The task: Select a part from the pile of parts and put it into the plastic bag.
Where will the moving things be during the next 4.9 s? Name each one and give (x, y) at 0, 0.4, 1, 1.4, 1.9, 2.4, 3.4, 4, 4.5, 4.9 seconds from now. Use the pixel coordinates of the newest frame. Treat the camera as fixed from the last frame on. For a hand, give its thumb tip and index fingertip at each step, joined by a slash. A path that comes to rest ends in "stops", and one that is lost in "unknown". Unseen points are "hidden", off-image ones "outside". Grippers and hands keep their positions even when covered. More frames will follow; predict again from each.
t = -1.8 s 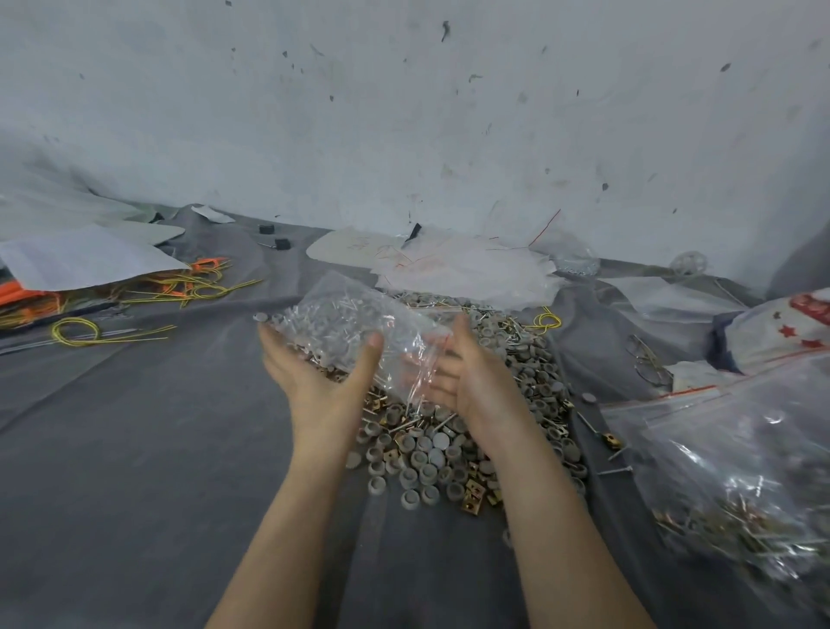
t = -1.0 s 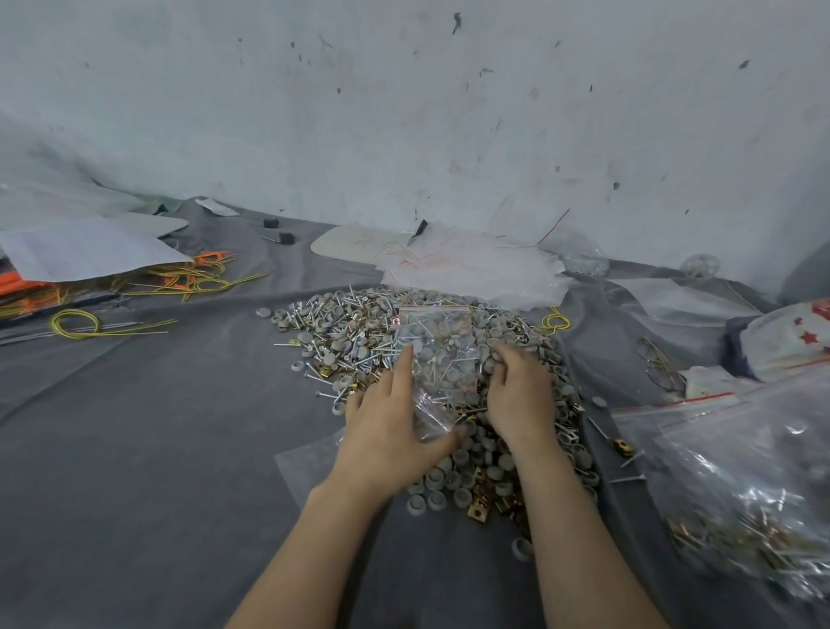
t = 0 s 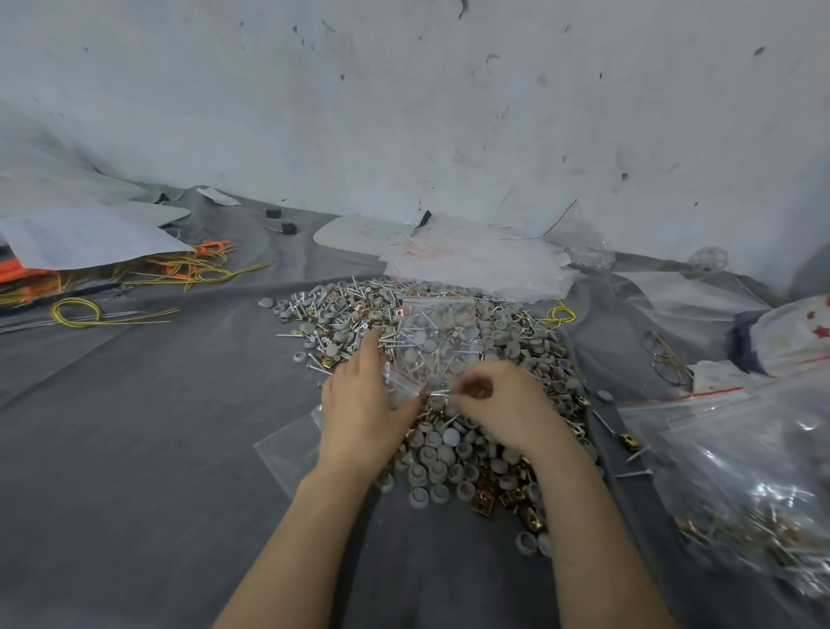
left hand: (424, 385)/(373, 319) (419, 381)/(364, 319) (420, 386)/(370, 321) (423, 388)/(375, 323) (425, 402)/(388, 325) (406, 382)/(356, 321) (405, 381)/(355, 320) (421, 398)/(382, 328) (412, 386)/(367, 323) (411, 386)/(366, 323)
right hand: (444, 397)/(445, 394) (436, 412)/(432, 400) (449, 427)/(442, 420) (457, 426)/(448, 422) (416, 359)/(419, 349) (410, 423)/(411, 408) (407, 432)/(408, 419) (436, 360)/(442, 357) (436, 385)/(431, 382) (423, 401)/(433, 403)

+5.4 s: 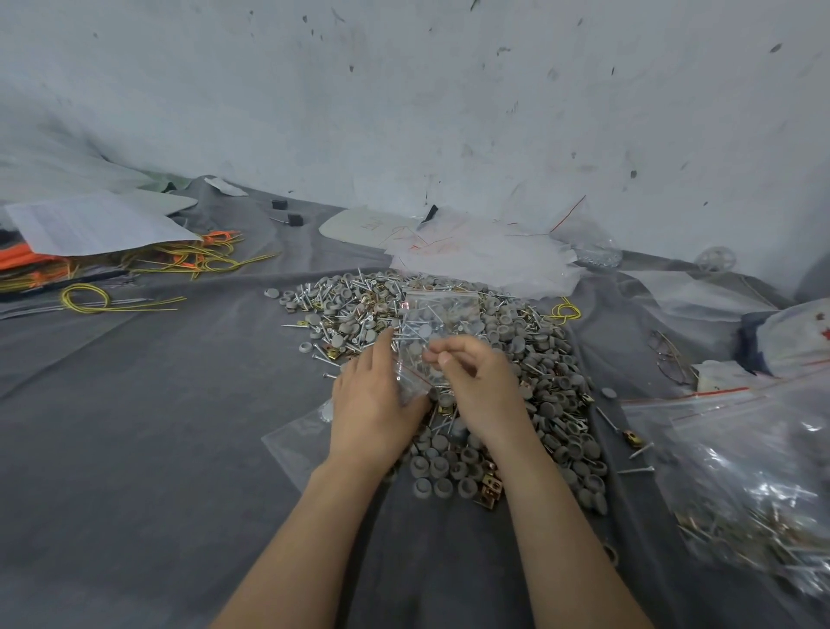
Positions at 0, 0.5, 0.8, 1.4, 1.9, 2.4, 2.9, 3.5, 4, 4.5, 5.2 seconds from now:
clear zip plastic bag: (342, 420) (337, 426) (342, 421) (295, 345) (301, 356) (330, 418) stops
small brass clip: hidden hidden hidden hidden hidden (439, 370) (442, 357) (443, 351) (439, 352) (440, 358) (442, 365)
left hand: (422, 387)/(387, 320) (418, 382)/(376, 318) (424, 388)/(386, 321) (327, 261)/(251, 225) (328, 286)/(267, 228) (447, 395)/(404, 312) (443, 361)/(441, 360) (444, 357)/(447, 353) (427, 345)/(438, 368) (427, 347)/(431, 357) (442, 405)/(381, 316)
right hand: (435, 352)/(420, 349) (436, 364)/(443, 365) (422, 358)/(422, 355) (419, 398)/(420, 394) (428, 385)/(424, 383) (445, 360)/(431, 355) (446, 360)/(438, 352) (444, 350)/(448, 349) (440, 351)/(442, 349) (425, 349)/(422, 341) (442, 357)/(444, 352)

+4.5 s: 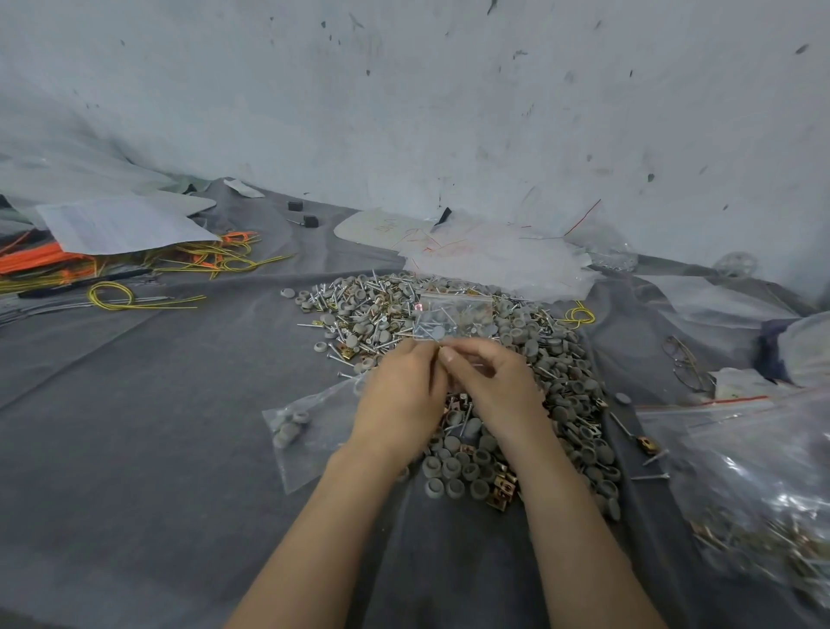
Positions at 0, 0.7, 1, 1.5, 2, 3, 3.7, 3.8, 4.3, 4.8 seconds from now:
clear zip plastic bag: (337, 424) (343, 421) (348, 416) (344, 418) (343, 415) (318, 410) (339, 420) stops
small brass clip: (454, 359) (456, 367) (429, 366) (317, 413) (319, 412) (294, 418) (316, 415) stops
small brass clip: hidden hidden hidden hidden hidden hidden hidden (455, 367) (454, 359) (459, 351)
left hand: (441, 348)/(444, 359) (454, 406)/(395, 317) (439, 392)/(396, 314) (434, 390)/(388, 320) (427, 389)/(389, 321) (388, 349)/(334, 312) (429, 393)/(393, 319) (447, 406)/(424, 327) (457, 363)/(454, 355) (461, 358)/(466, 339)
right hand: (438, 350)/(436, 343) (455, 358)/(457, 354) (431, 364)/(420, 359) (436, 393)/(442, 391) (429, 364)/(414, 351) (405, 398)/(405, 390) (436, 382)/(421, 375) (456, 361)/(447, 352) (460, 354)/(454, 344) (460, 346)/(454, 343)

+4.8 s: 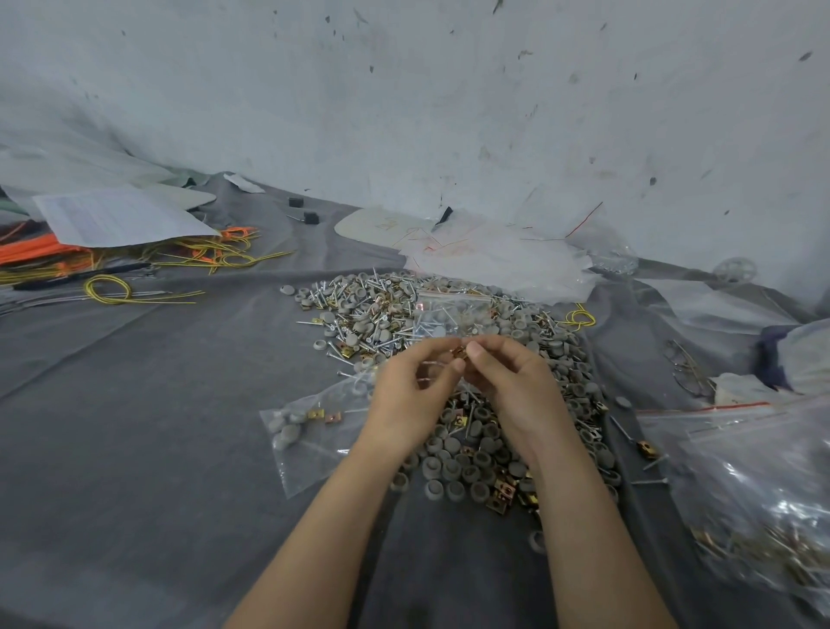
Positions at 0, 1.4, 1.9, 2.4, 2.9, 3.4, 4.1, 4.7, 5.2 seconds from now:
small brass clip: (460, 351) (474, 350) (466, 351) (467, 346) (461, 346) (467, 349) (467, 350) (478, 348) (483, 353)
left hand: (462, 359)/(468, 340) (479, 358)/(471, 361) (468, 360)/(461, 362) (474, 351)/(470, 359) (467, 347)/(460, 361) (467, 355)/(474, 344) (468, 361)/(461, 360) (463, 352)/(460, 351) (441, 350)/(442, 348)
right hand: (462, 346)/(456, 344) (480, 340)/(469, 345) (469, 344)/(454, 343) (473, 339)/(460, 342) (467, 337)/(458, 334) (471, 346)/(461, 338) (471, 356)/(464, 360) (480, 332)/(475, 346) (483, 342)/(482, 344)

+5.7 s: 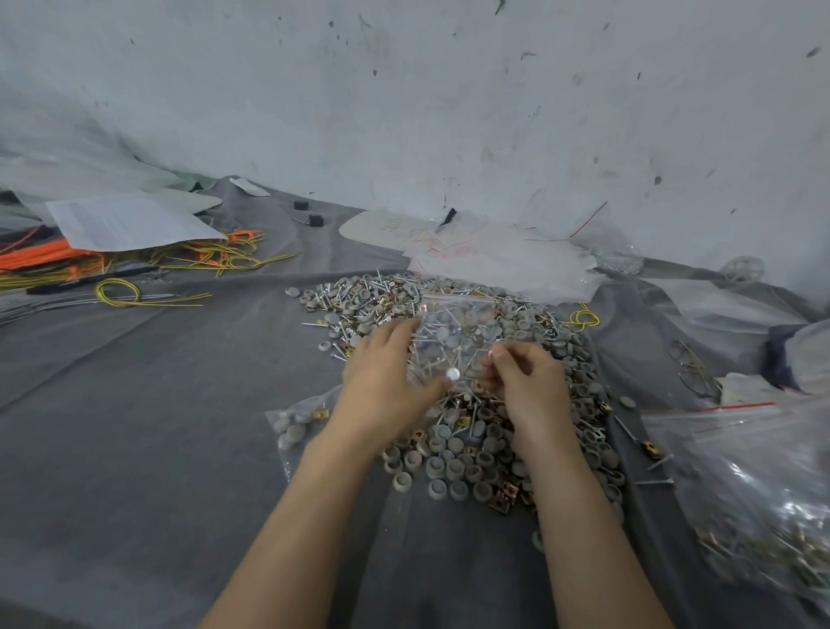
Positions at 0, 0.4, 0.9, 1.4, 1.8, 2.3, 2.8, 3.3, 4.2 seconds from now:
small brass clip: (492, 354) (487, 355) (457, 358) hidden hidden hidden hidden hidden (359, 436)
small brass clip: hidden hidden hidden hidden hidden hidden hidden (462, 420) (476, 362)
left hand: (451, 369)/(416, 308) (463, 409)/(401, 323) (461, 388)/(412, 307) (455, 389)/(405, 315) (460, 400)/(403, 319) (456, 396)/(403, 319) (454, 396)/(403, 321) (460, 399)/(405, 322) (479, 364)/(482, 332)
right hand: (496, 345)/(488, 346) (492, 350)/(486, 345) (458, 354)/(455, 344) (477, 376)/(477, 368) (477, 354)/(481, 350) (459, 402)/(457, 399) (468, 417)/(464, 405) (457, 417)/(454, 397) (478, 356)/(476, 354)

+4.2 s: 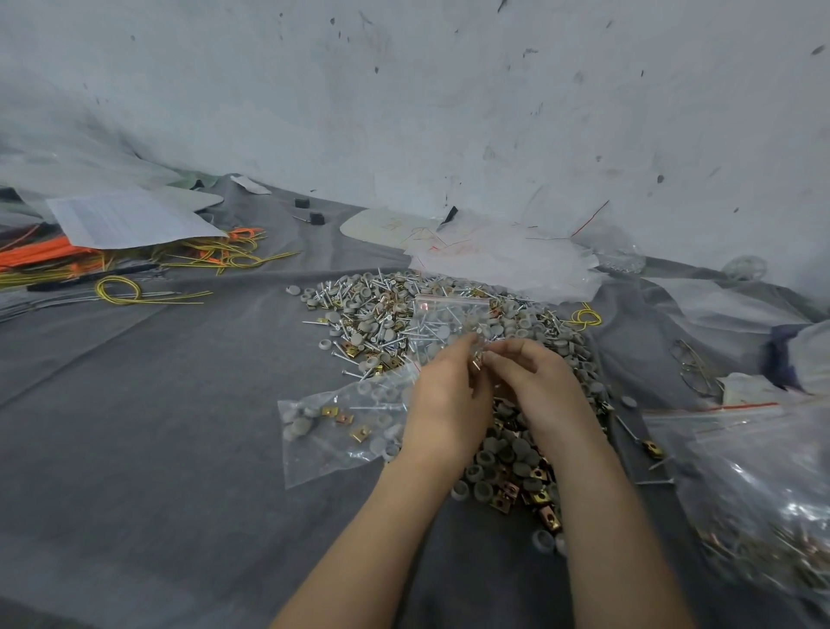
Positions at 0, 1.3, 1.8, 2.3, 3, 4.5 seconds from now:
clear zip plastic bag: (353, 425) (353, 425) (353, 425) (353, 425) (368, 412) (359, 420)
small brass clip: (477, 361) (472, 365) (498, 355) (458, 352) (464, 360) (454, 374)
left hand: (479, 363)/(483, 330) (474, 363)/(472, 355) (445, 350)/(443, 348) (451, 363)/(466, 358) (367, 402)/(356, 407) (458, 416)/(408, 319)
right hand: (479, 354)/(477, 353) (475, 359)/(465, 359) (501, 350)/(490, 349) (456, 350)/(448, 354) (466, 351)/(456, 359) (453, 367)/(457, 364)

